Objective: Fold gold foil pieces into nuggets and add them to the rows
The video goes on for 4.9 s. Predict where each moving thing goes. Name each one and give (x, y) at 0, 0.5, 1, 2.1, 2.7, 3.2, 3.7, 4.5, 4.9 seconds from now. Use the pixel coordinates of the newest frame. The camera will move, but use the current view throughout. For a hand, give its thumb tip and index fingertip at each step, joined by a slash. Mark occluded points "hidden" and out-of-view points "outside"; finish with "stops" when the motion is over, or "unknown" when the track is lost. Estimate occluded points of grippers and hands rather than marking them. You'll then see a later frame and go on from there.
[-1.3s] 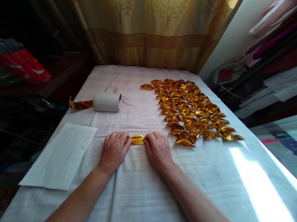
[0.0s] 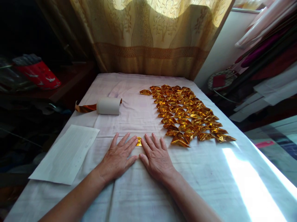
gold foil piece folded into a nugget: (139, 142) (137, 144) (137, 145) (142, 148) (143, 145) (141, 140) (141, 144) (139, 145) (139, 146)
left hand: (137, 156)/(139, 141) (131, 161)/(134, 147) (135, 162)/(135, 147) (138, 148)/(140, 147) (138, 151)/(143, 151) (134, 144)/(137, 144) (133, 150)/(138, 149) (138, 154)/(136, 155) (139, 154)/(136, 155)
right hand: (139, 154)/(140, 140) (140, 153)/(140, 140) (144, 157)/(142, 143) (149, 162)/(145, 150) (152, 153)/(145, 147) (147, 154)/(143, 152) (149, 151)/(145, 150) (145, 152)/(143, 154) (143, 149)/(143, 151)

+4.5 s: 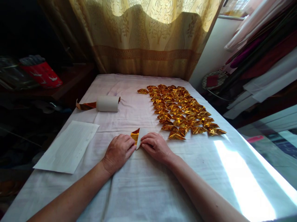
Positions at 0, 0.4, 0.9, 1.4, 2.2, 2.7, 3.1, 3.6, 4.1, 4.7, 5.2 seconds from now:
left hand: (136, 146)/(133, 147) (136, 145)/(133, 147) (137, 146)/(134, 147) (137, 147)/(134, 147) (137, 147)/(134, 147) (128, 141)/(129, 142) (128, 142)/(129, 141) (131, 145)/(134, 144) (133, 149)/(138, 146) (133, 148)/(141, 142) (132, 149)/(139, 144)
right hand: (142, 144)/(140, 146) (140, 142)/(140, 144) (139, 142)/(140, 143) (139, 143)/(140, 143) (144, 140)/(139, 142) (151, 141)/(144, 133) (148, 142)/(142, 135) (142, 143)/(138, 144) (144, 139)/(142, 139) (143, 138)/(142, 138) (143, 139)/(144, 136)

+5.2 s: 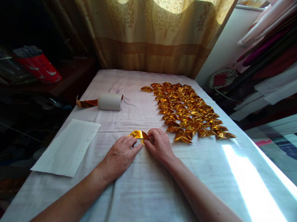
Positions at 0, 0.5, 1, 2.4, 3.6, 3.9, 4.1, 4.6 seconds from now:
left hand: (135, 151)/(143, 146) (136, 152)/(144, 145) (137, 153)/(144, 145) (131, 143)/(132, 140) (131, 137)/(130, 137) (130, 134)/(129, 135) (130, 134)/(130, 134) (129, 136)/(134, 132)
right hand: (147, 140)/(148, 137) (151, 139)/(146, 134) (151, 138)/(146, 136) (145, 143)/(141, 139) (145, 137)/(144, 139) (145, 134)/(144, 138) (145, 134)/(145, 135) (142, 134)/(140, 127)

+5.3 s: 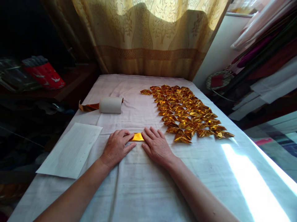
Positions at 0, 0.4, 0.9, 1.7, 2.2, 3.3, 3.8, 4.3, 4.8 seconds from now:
left hand: (133, 143)/(134, 136) (132, 141)/(133, 136) (131, 141)/(133, 135) (134, 138)/(134, 137) (137, 151)/(139, 143) (139, 150)/(141, 140) (129, 152)/(133, 142) (132, 156)/(136, 147) (133, 145)/(135, 145)
right hand: (143, 143)/(141, 133) (144, 142)/(140, 135) (143, 141)/(139, 137) (147, 135)/(147, 138) (142, 149)/(138, 138) (143, 156)/(143, 139) (142, 155)/(142, 139) (143, 155)/(140, 142) (145, 144)/(144, 138)

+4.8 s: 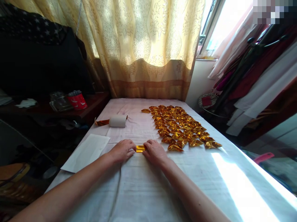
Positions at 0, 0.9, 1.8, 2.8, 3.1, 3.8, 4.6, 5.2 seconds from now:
gold foil piece folded into a nugget: (140, 149) (137, 126) stops
left hand: (134, 151)/(136, 152) (133, 125)/(133, 128) stops
right hand: (144, 151)/(144, 147) (140, 128)/(139, 126) (140, 125)/(140, 122) (141, 122)/(139, 124) (141, 123)/(139, 124) (141, 123)/(139, 125) (140, 123)/(138, 126) (142, 124)/(141, 125)

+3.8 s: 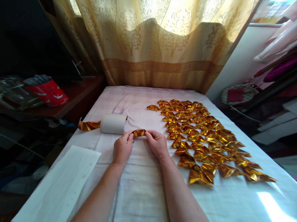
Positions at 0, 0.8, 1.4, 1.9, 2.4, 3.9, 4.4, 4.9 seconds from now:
gold foil piece folded into a nugget: (139, 133) (139, 134) (140, 132) (153, 111) stops
white-backed gold foil sheet: hidden hidden hidden hidden hidden (114, 123) (128, 115) (145, 142)
left hand: (131, 135)/(133, 133) (131, 135)/(133, 134) (133, 133)/(133, 133) (132, 133)/(134, 135) (133, 134)/(134, 135) (104, 126)/(111, 134) (104, 127)/(112, 134) (140, 139)/(136, 126)
right hand: (147, 132)/(143, 133) (145, 133)/(142, 135) (148, 133)/(147, 134) (161, 112)/(160, 112) (161, 109)/(161, 109) (120, 128)/(121, 119) (135, 122)/(134, 116) (154, 149)/(153, 137)

